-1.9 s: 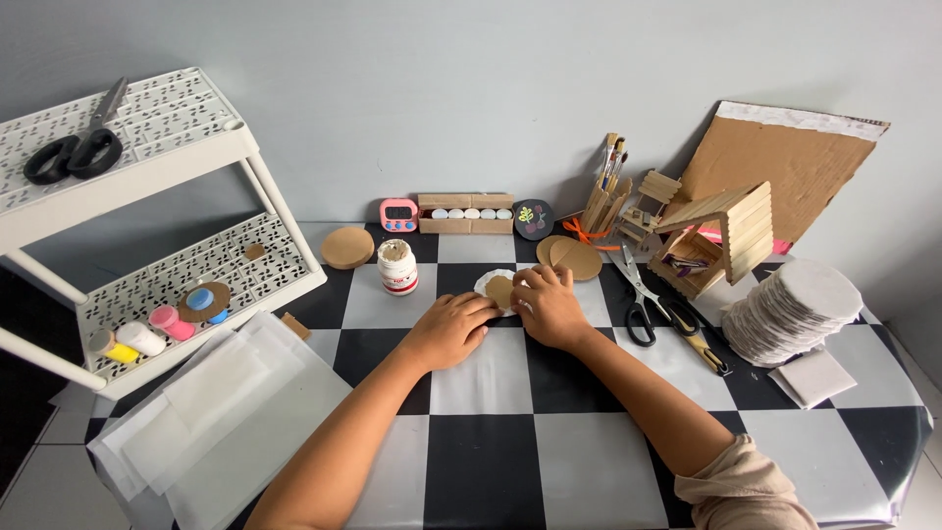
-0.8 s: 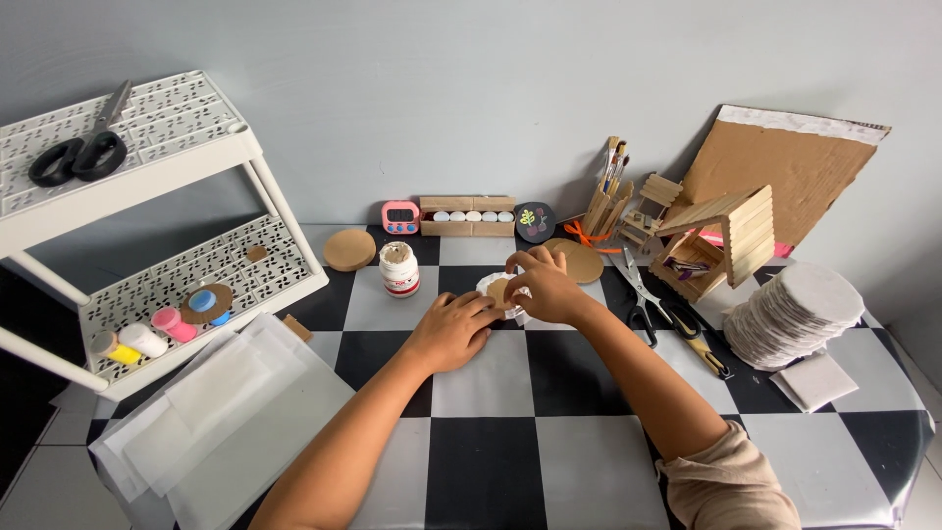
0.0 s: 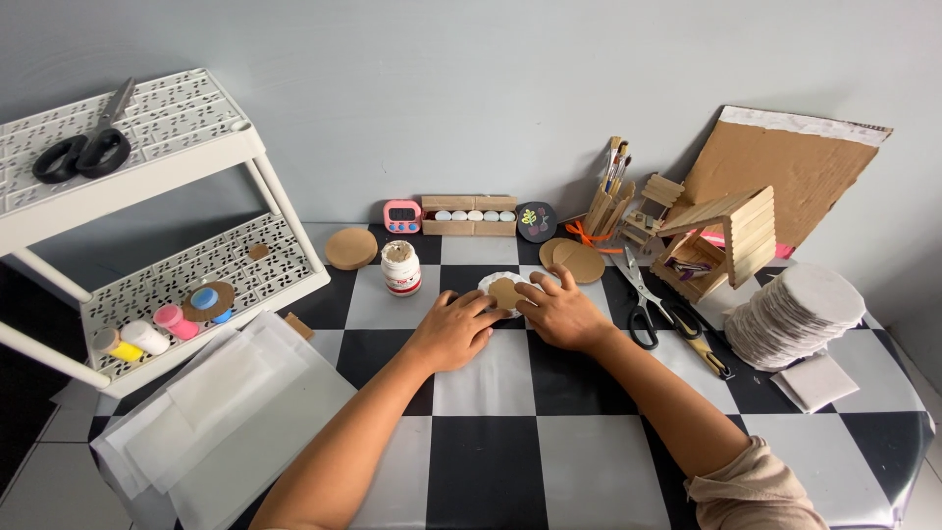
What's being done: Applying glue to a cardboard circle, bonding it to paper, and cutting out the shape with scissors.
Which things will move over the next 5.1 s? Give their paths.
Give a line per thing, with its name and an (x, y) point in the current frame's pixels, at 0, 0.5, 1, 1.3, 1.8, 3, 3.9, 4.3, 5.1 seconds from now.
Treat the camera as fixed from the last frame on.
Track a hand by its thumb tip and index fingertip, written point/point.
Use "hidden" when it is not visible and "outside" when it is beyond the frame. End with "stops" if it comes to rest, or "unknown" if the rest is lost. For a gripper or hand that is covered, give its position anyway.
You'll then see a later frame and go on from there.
left hand: (491, 330)/(506, 315) (491, 332)/(505, 317) (503, 335)/(511, 317) (506, 334)/(503, 318) (501, 330)/(503, 315) (503, 333)/(503, 317) stops
right hand: (525, 311)/(522, 306) (522, 304)/(520, 298) (518, 303)/(512, 295) (530, 292)/(523, 295) (545, 294)/(522, 292) (525, 307)/(521, 300) (520, 306)/(516, 306) (526, 327)/(518, 309) (525, 319)/(523, 322)

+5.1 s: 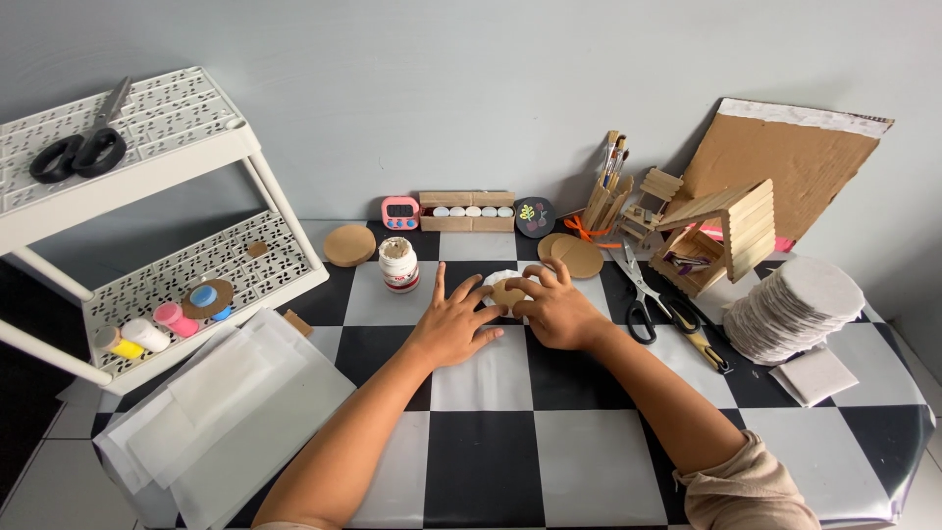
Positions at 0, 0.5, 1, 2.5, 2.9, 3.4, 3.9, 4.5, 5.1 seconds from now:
white paper-covered cardboard disc: (508, 293) (508, 292) (506, 293) (510, 289) (512, 287) (513, 285) (492, 289) (495, 286) (495, 274)
left hand: (506, 331)/(505, 311) (506, 333)/(504, 312) (507, 332)/(511, 313) (500, 325)/(500, 309) (501, 326)/(502, 308) (459, 283)/(464, 280) (465, 291)/(457, 275) (467, 291)/(466, 271) (456, 291)/(460, 259)
right hand: (524, 314)/(521, 317) (517, 308)/(520, 305) (512, 313)/(505, 274) (542, 284)/(537, 280) (531, 290)/(541, 282) (536, 289)/(538, 283) (528, 294)/(527, 290) (531, 292)/(526, 277) (539, 290)/(529, 272)

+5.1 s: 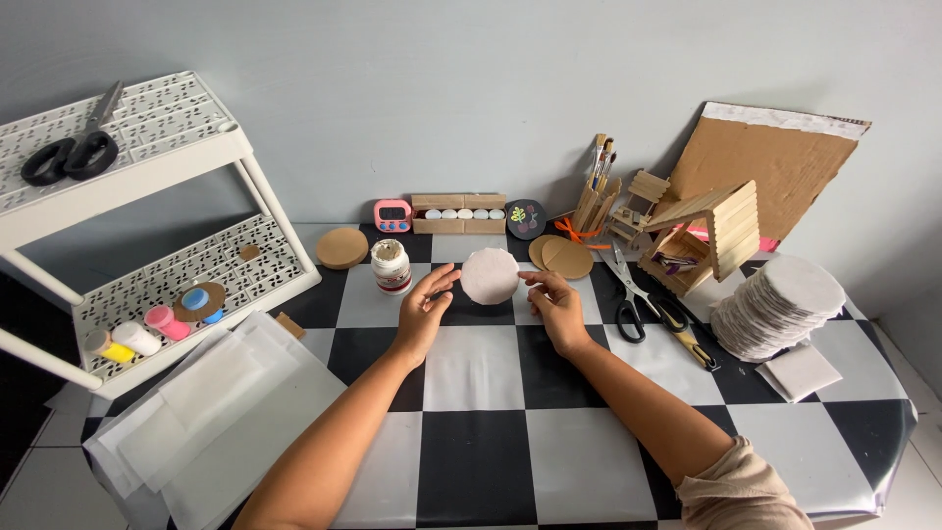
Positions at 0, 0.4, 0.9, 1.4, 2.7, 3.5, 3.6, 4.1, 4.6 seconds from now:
white paper-covered cardboard disc: (489, 277) (492, 273) (621, 245) (807, 273) stops
brown cardboard circle: (571, 261) (571, 261) (571, 261) (571, 261) (567, 261) (502, 279) (505, 274) (501, 289) (489, 302)
left hand: (451, 293)/(453, 262) (455, 297)/(459, 264) (571, 290)/(595, 252) (772, 307)/(784, 272) (549, 268)/(551, 243) (489, 262)/(485, 259) (491, 265)/(486, 266) (488, 274)/(483, 285) (491, 277)/(481, 289)
right hand: (532, 293)/(522, 274) (534, 292)/(523, 269) (646, 264)/(652, 239) (843, 294)/(852, 283) (575, 280)/(583, 257) (511, 283)/(522, 277) (513, 279)/(525, 275) (518, 283)/(520, 275) (501, 300)/(508, 304)

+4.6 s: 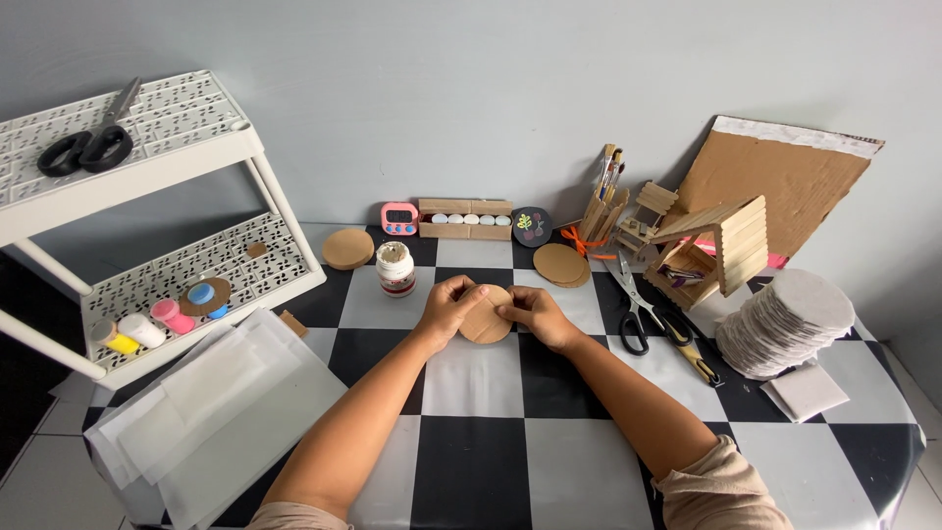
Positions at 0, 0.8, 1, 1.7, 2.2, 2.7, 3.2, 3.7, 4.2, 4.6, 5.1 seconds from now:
brown cardboard circle: (484, 314) (491, 302) (501, 295) (500, 281) (496, 283) (496, 279) (492, 279) (487, 284) (497, 284) (514, 266) (508, 271)
white glue jar with red label: (395, 269) (395, 269) (395, 269) (395, 269) (395, 269) (395, 269) (395, 269) (395, 269) (395, 269) (395, 269) (370, 270)
left hand: (487, 288)/(477, 300) (490, 285)/(483, 287) (487, 286)/(482, 280) (477, 282)/(480, 265) (478, 291)/(477, 261) (477, 294)/(475, 260) (473, 290)/(468, 254) (468, 275)/(465, 257) (476, 278)/(473, 260) (457, 272)/(467, 261) (421, 273)/(408, 258)
right hand: (496, 311)/(503, 316) (503, 293)/(505, 306) (513, 284)/(512, 287) (515, 290)/(531, 264) (506, 300)/(515, 265) (508, 293)/(517, 262) (507, 298)/(515, 259) (512, 293)/(516, 276) (517, 289)/(516, 261) (532, 279)/(542, 255) (529, 280)/(536, 258)

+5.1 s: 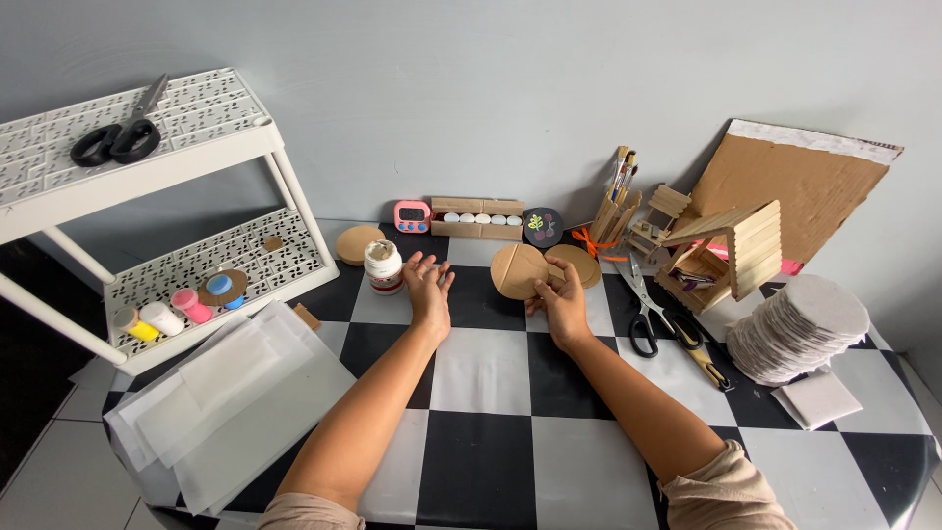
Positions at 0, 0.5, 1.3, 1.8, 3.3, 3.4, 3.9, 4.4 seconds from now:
brown cardboard circle: (518, 271) (509, 277) (508, 279) (530, 276) (573, 272) stops
translucent white paper sheet: (228, 367) (228, 367) (228, 367) (228, 367) (228, 367) (228, 367) (240, 370) (250, 367)
left hand: (432, 271)/(420, 256) (473, 284)/(464, 254) (473, 280)/(471, 257) (500, 284)/(504, 264) (247, 424)/(229, 365) (239, 430)/(222, 368) (211, 392)/(214, 369) (228, 399)/(220, 362)
right hand: (539, 281)/(546, 258) (528, 288)/(536, 260) (529, 289)/(535, 263) (556, 280)/(556, 254) (358, 361)/(369, 368) (337, 377)/(355, 374) (330, 356)/(336, 357) (312, 340)/(311, 339)

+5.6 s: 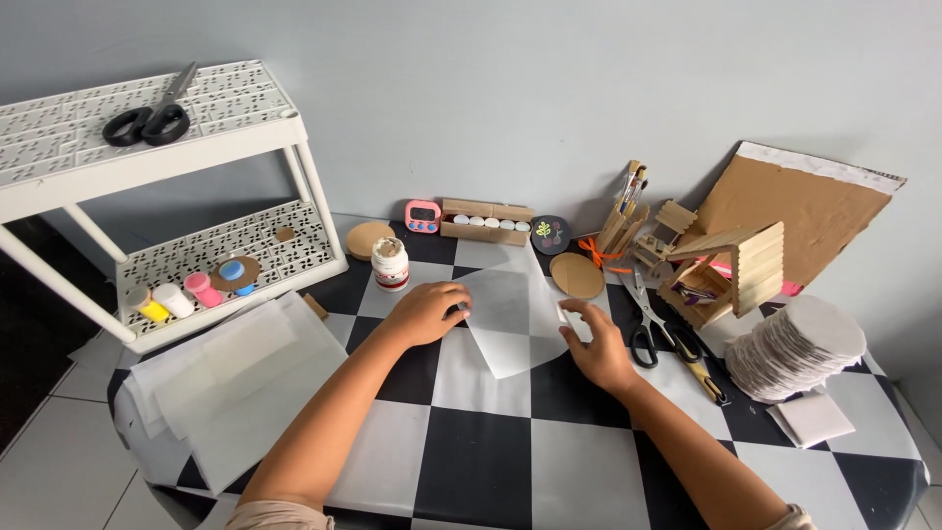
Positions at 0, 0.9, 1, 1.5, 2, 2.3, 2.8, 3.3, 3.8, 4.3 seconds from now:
brown cardboard circle: (577, 275) (573, 272) (573, 271) (590, 276) (512, 312) (525, 278) (513, 287) (502, 313) (489, 299) (488, 302)
translucent white paper sheet: (511, 317) (526, 321) (526, 318) (533, 322) (526, 378) (527, 363) (529, 344) (530, 343) (522, 322) (523, 324)
left hand: (467, 312)/(469, 303) (445, 319)/(451, 326) (444, 316)/(452, 321) (475, 340)/(480, 327) (477, 357)/(481, 344) (478, 358)/(483, 342) (478, 356)/(478, 337) (479, 354)/(483, 314) (476, 343)/(477, 312) (467, 323)/(475, 304)
right hand: (563, 328)/(563, 305) (568, 293)/(581, 260) (570, 292)/(586, 261) (590, 285)/(607, 255) (530, 318)/(528, 311) (537, 287)/(543, 282) (535, 299)/(543, 274) (532, 312)/(529, 308) (571, 309)/(590, 313) (571, 313)/(581, 313)

